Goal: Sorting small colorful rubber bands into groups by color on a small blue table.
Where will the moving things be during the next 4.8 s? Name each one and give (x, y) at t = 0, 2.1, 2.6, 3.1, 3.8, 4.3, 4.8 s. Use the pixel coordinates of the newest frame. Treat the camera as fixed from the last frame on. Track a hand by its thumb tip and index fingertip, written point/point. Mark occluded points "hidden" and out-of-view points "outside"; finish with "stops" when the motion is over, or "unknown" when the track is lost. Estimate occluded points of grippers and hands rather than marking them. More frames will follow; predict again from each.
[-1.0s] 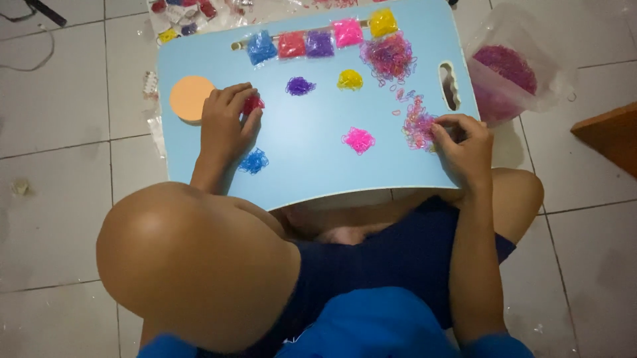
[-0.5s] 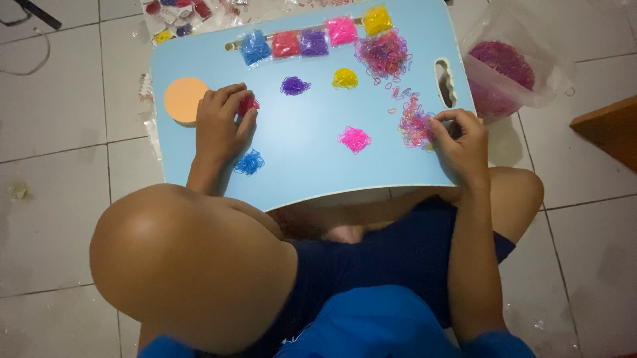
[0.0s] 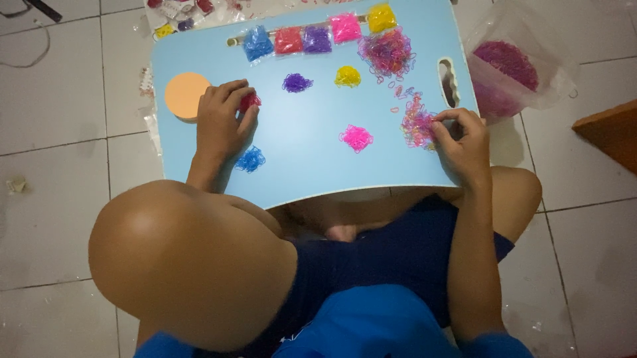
left hand: (256, 104)/(251, 90) (248, 99)/(242, 81) (254, 125)/(249, 109) (250, 115)/(244, 101) stops

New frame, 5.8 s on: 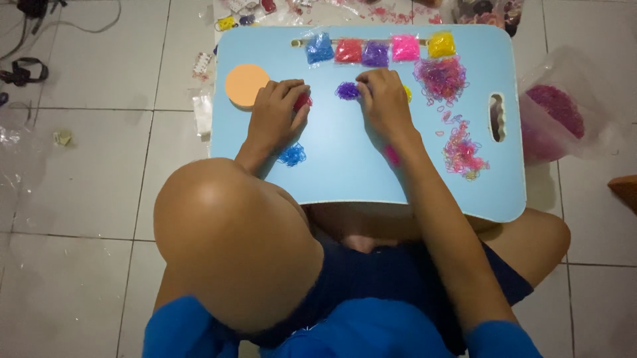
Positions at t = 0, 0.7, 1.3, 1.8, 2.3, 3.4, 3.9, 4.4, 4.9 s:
right hand: (358, 87)/(358, 80) (344, 100)/(334, 84) (462, 111)/(459, 108) (453, 110)/(452, 111) (441, 128)/(442, 125) (443, 123)/(443, 124) (415, 93)/(417, 91) (405, 94)/(398, 76) (426, 87)/(418, 73)

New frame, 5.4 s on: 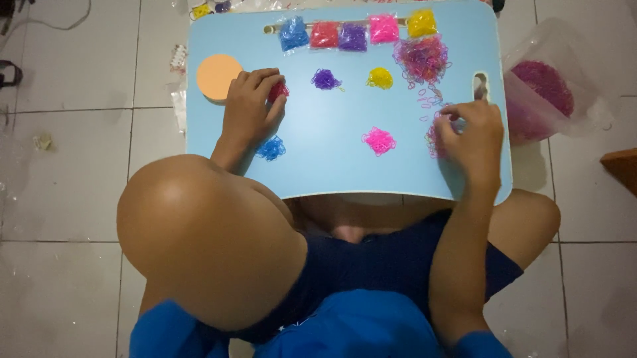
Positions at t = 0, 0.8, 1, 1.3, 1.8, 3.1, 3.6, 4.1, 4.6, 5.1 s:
small red rubber band: hidden hidden hidden hidden hidden hidden hidden (304, 137) (288, 82) hidden
left hand: (284, 97)/(282, 79) (281, 99)/(280, 78) (281, 96)/(280, 78) (267, 84)/(272, 71) (276, 88)/(278, 76) (279, 94)/(279, 83) (298, 154)/(290, 140) (304, 157)/(301, 135) (288, 88)/(289, 80) (290, 86)/(287, 63)
right hand: (442, 121)/(445, 114) (384, 137)/(383, 128) (361, 151)/(364, 127) (367, 137)/(367, 130) (386, 128)/(386, 122) (303, 147)/(297, 138) (309, 138)/(306, 135) (310, 141)/(307, 138) (321, 135)/(318, 132) (326, 135)/(325, 130)

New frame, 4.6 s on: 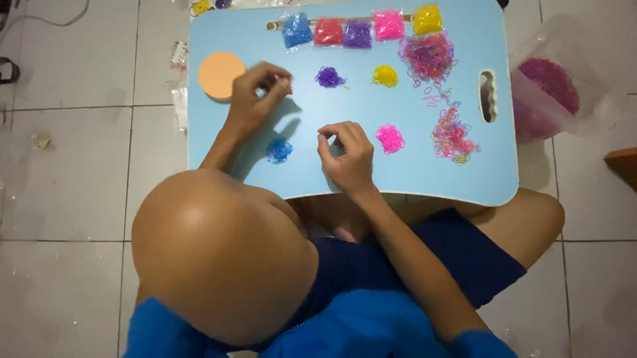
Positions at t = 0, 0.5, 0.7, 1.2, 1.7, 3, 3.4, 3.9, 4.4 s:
left hand: (290, 87)/(291, 79) (292, 86)/(288, 62) (291, 84)/(287, 63) (293, 86)/(288, 61) (301, 92)/(298, 72) (271, 73)/(274, 66) (287, 108)/(293, 62) (286, 92)/(295, 80) (297, 89)/(293, 74)
right hand: (323, 135)/(320, 132) (328, 135)/(327, 130) (393, 100)/(395, 90) (429, 89)/(430, 84) (397, 88)/(396, 84) (323, 93)/(321, 84) (321, 97)/(318, 86) (318, 102)/(314, 91) (316, 105)/(312, 94)

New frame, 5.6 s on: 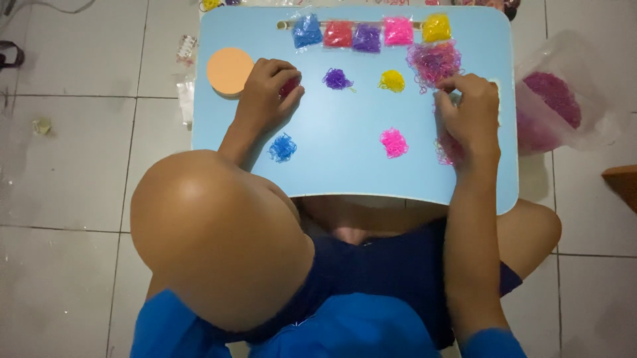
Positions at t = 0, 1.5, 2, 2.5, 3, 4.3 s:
left hand: (300, 89)/(299, 78) (299, 91)/(298, 80) (299, 91)/(298, 79) (300, 92)/(298, 81) (299, 92)/(298, 80) (415, 90)/(413, 74)
right hand: (442, 95)/(442, 85) (469, 99)/(463, 91) (471, 107)/(456, 98) (442, 95)/(441, 84) (443, 100)/(439, 93) (427, 91)/(431, 86)

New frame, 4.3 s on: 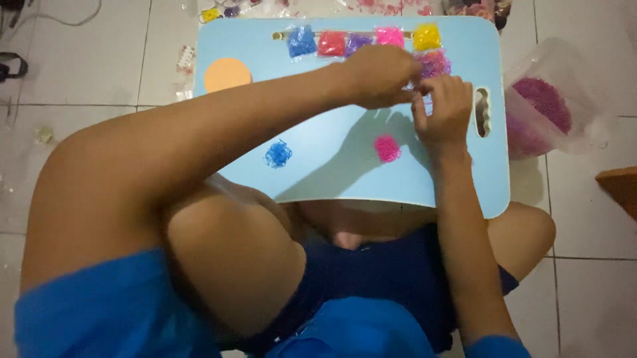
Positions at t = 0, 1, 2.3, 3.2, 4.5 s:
left hand: (406, 94)/(404, 77) (341, 80)/(351, 73) (375, 79)/(377, 75) (346, 143)/(360, 133) (351, 135)/(358, 128)
right hand: (417, 94)/(422, 89) (423, 93)/(423, 86) (462, 84)/(459, 77) (450, 113)/(447, 110) (425, 97)/(426, 96)

